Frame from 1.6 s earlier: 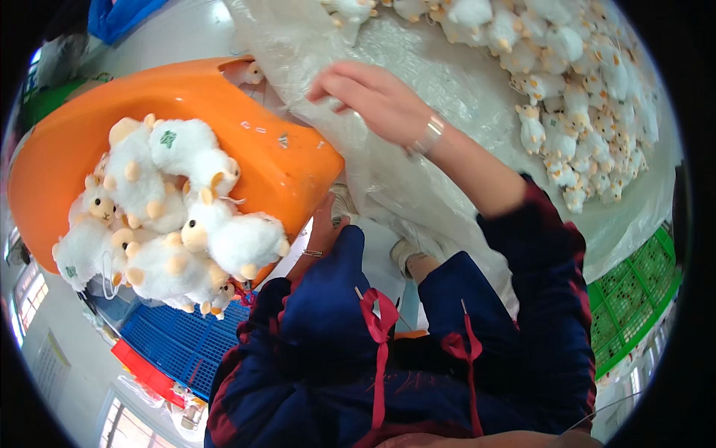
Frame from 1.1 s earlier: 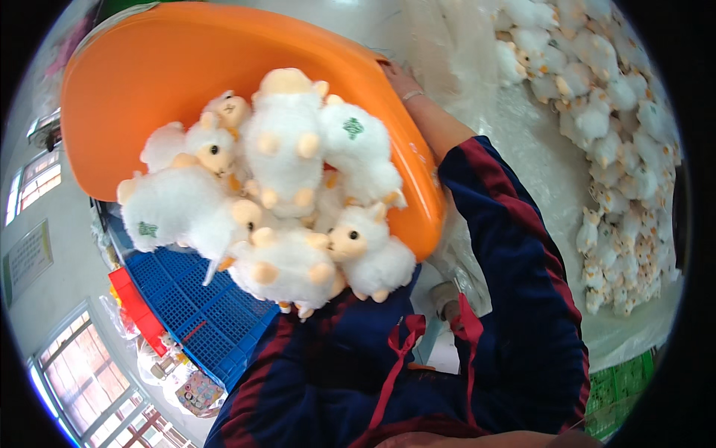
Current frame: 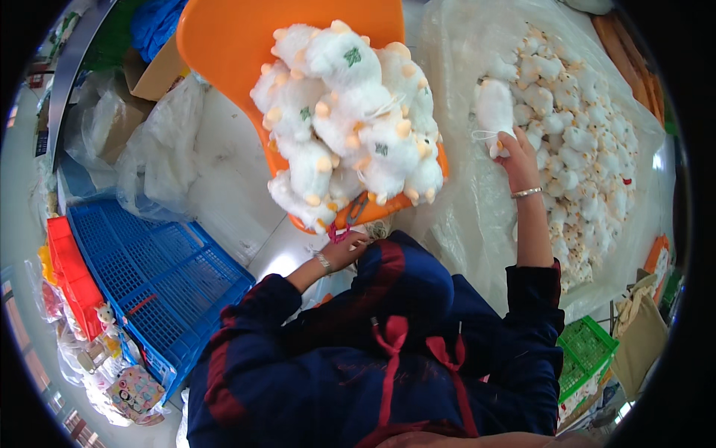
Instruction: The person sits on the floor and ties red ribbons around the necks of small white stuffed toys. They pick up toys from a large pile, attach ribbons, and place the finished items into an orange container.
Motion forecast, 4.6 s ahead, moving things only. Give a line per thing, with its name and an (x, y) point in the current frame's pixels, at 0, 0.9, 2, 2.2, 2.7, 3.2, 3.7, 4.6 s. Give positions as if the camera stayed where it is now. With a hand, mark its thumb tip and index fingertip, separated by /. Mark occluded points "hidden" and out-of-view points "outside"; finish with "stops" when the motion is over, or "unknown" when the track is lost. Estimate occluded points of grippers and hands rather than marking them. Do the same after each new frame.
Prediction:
small white plush sheep: (493, 112) (317, 128) (392, 151) stops
small white plush sheep: hidden hidden hidden hidden hidden (507, 228) (508, 236) (490, 214)
small white plush sheep: hidden hidden (529, 236) (529, 236) (529, 236) (529, 236) (529, 236) (495, 231)
left hand: (365, 247)/(369, 240) (323, 167)/(297, 127) (397, 302)/(420, 293) (455, 318)/(474, 312) (460, 295)/(469, 287) (464, 288)/(467, 280) (462, 289)/(460, 283) (447, 286)/(443, 277)
right hand: (501, 132)/(496, 126) (338, 174)/(364, 157) (552, 266)/(548, 264) (513, 258)/(514, 258) (525, 240)/(525, 248) (496, 236)/(505, 229) (502, 232)/(508, 233) (480, 214)/(492, 209)

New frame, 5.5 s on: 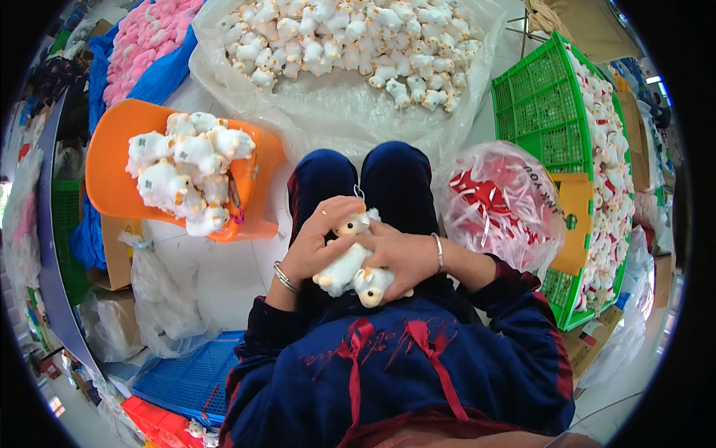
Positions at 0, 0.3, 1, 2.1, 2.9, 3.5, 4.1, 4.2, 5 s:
small white plush sheep: (375, 282) (394, 304) (384, 168) (363, 180) (357, 184) stops
small white plush sheep: (341, 262) (355, 314) (369, 255) stops
red cloth with pale ribbon ties: hidden hidden hidden hidden hidden (498, 190) (399, 212) (394, 211) (388, 164)
left hand: (350, 238)/(360, 204) (380, 280)/(382, 266) (360, 197)/(349, 156) (372, 185)/(346, 169) (305, 185)/(316, 164) (291, 169)/(307, 165) (386, 212)/(384, 209) (381, 209)/(378, 209) (370, 180)/(367, 173)
right hand: (382, 302)/(364, 279) (399, 319)/(381, 296) (365, 182)/(377, 155) (358, 226)/(354, 221) (433, 215)/(433, 210) (496, 193)/(493, 188) (403, 223)/(404, 215) (405, 205)/(403, 213) (358, 201)/(358, 188)

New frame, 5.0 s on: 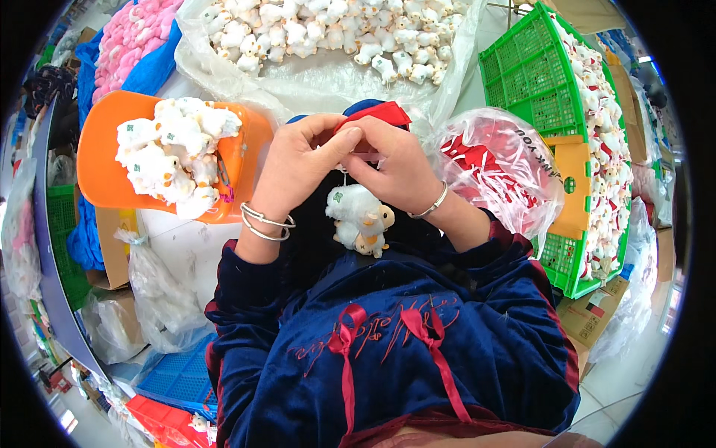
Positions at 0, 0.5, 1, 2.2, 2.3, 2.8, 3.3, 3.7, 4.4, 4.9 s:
small white plush sheep: (341, 139) (341, 139) (341, 139) (345, 163) (346, 163) (338, 136) (332, 140) (335, 138) (331, 139) (339, 142)
red cloth with pale ribbon ties: (371, 116) (344, 91) (334, 96) (340, 144) (340, 145) (361, 134) (351, 132) (316, 145) (333, 133) (338, 129)
left hand: (354, 132)/(352, 129) (327, 101)/(334, 87) (316, 100)/(319, 95) (325, 162)/(331, 148) (326, 163)/(331, 148) (339, 151)/(331, 141) (325, 141)/(307, 155) (331, 152)/(318, 151) (326, 137)/(322, 140) (336, 128)/(338, 119)
right hand: (343, 155)/(342, 141) (360, 97)/(357, 84) (336, 90)/(340, 94) (368, 158)/(356, 148) (369, 160)/(358, 150) (357, 137)/(358, 128) (357, 134)/(358, 132) (349, 137)/(353, 131) (345, 135)/(344, 130) (345, 136)/(345, 131)

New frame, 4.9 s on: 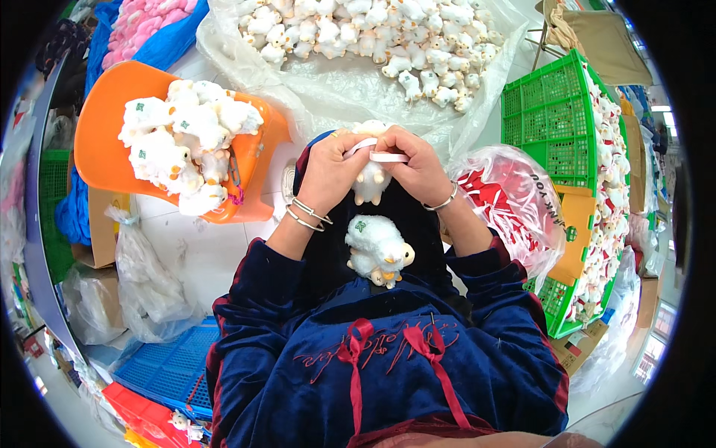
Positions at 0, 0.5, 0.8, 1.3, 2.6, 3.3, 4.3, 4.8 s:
left hand: (369, 151)/(372, 140) (375, 157)/(375, 145) (378, 154)/(376, 145) (371, 150)/(370, 140) (361, 145)/(356, 139) (373, 152)/(367, 147) (375, 159)/(375, 150) (372, 164)/(372, 158)
right hand: (377, 160)/(378, 156) (375, 147)/(372, 149) (362, 128)/(374, 140) (378, 128)/(370, 111) (382, 168)/(381, 173) (382, 166)/(382, 170) (373, 151)/(375, 143) (390, 155)/(394, 149)

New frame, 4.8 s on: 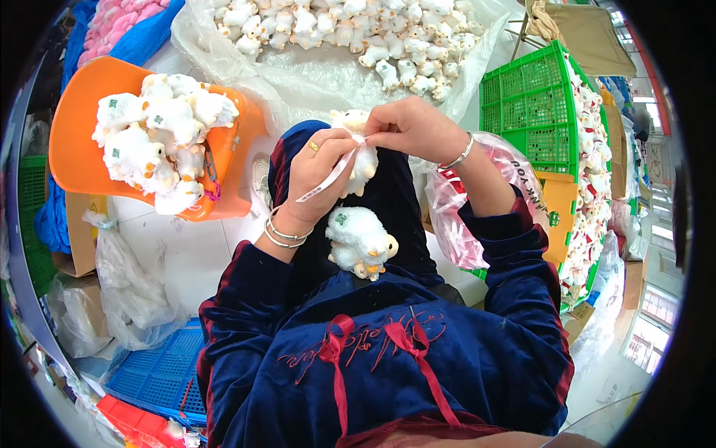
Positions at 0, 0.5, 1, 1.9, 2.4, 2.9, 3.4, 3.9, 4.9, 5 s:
small white plush sheep: (358, 159) (359, 156) (352, 145) (356, 156) stops
left hand: (354, 152)/(354, 145) (352, 156)/(349, 154) (361, 168)/(368, 153) (362, 153)/(361, 152) (357, 147)/(355, 139) (363, 145)/(366, 133) (366, 145)/(368, 139) (361, 146)/(359, 142) (358, 157)/(359, 151) (359, 157)/(360, 151)
right hand: (372, 142)/(376, 137) (389, 108)/(391, 135) (357, 157)/(357, 140) (366, 144)/(364, 141) (368, 146)/(367, 145) (376, 144)/(373, 144) (377, 138)/(374, 140) (395, 135)/(389, 151) (377, 167)/(380, 170) (378, 160)/(377, 161)

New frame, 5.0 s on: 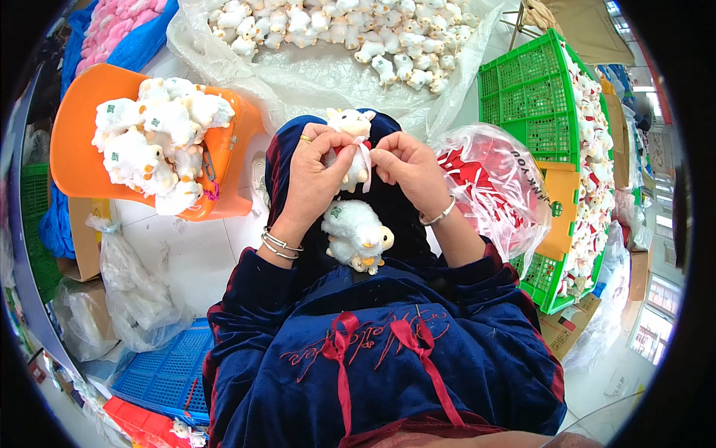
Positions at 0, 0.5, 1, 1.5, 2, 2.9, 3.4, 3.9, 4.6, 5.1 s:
left hand: (353, 151)/(354, 145) (358, 149)/(357, 143) (363, 147)/(361, 141) (362, 151)/(361, 144) (362, 146)/(362, 141) (355, 137)/(355, 136) (352, 137)/(349, 137) (349, 140)/(351, 133) (353, 134)/(347, 133) (340, 130)/(337, 132)
right hand: (373, 153)/(372, 155) (375, 156)/(372, 156) (370, 147)/(369, 141) (371, 138)/(368, 135) (368, 138)/(367, 138) (366, 139)/(369, 133) (364, 145)/(367, 137) (363, 144)/(367, 138) (366, 143)/(371, 137) (379, 143)/(382, 139)

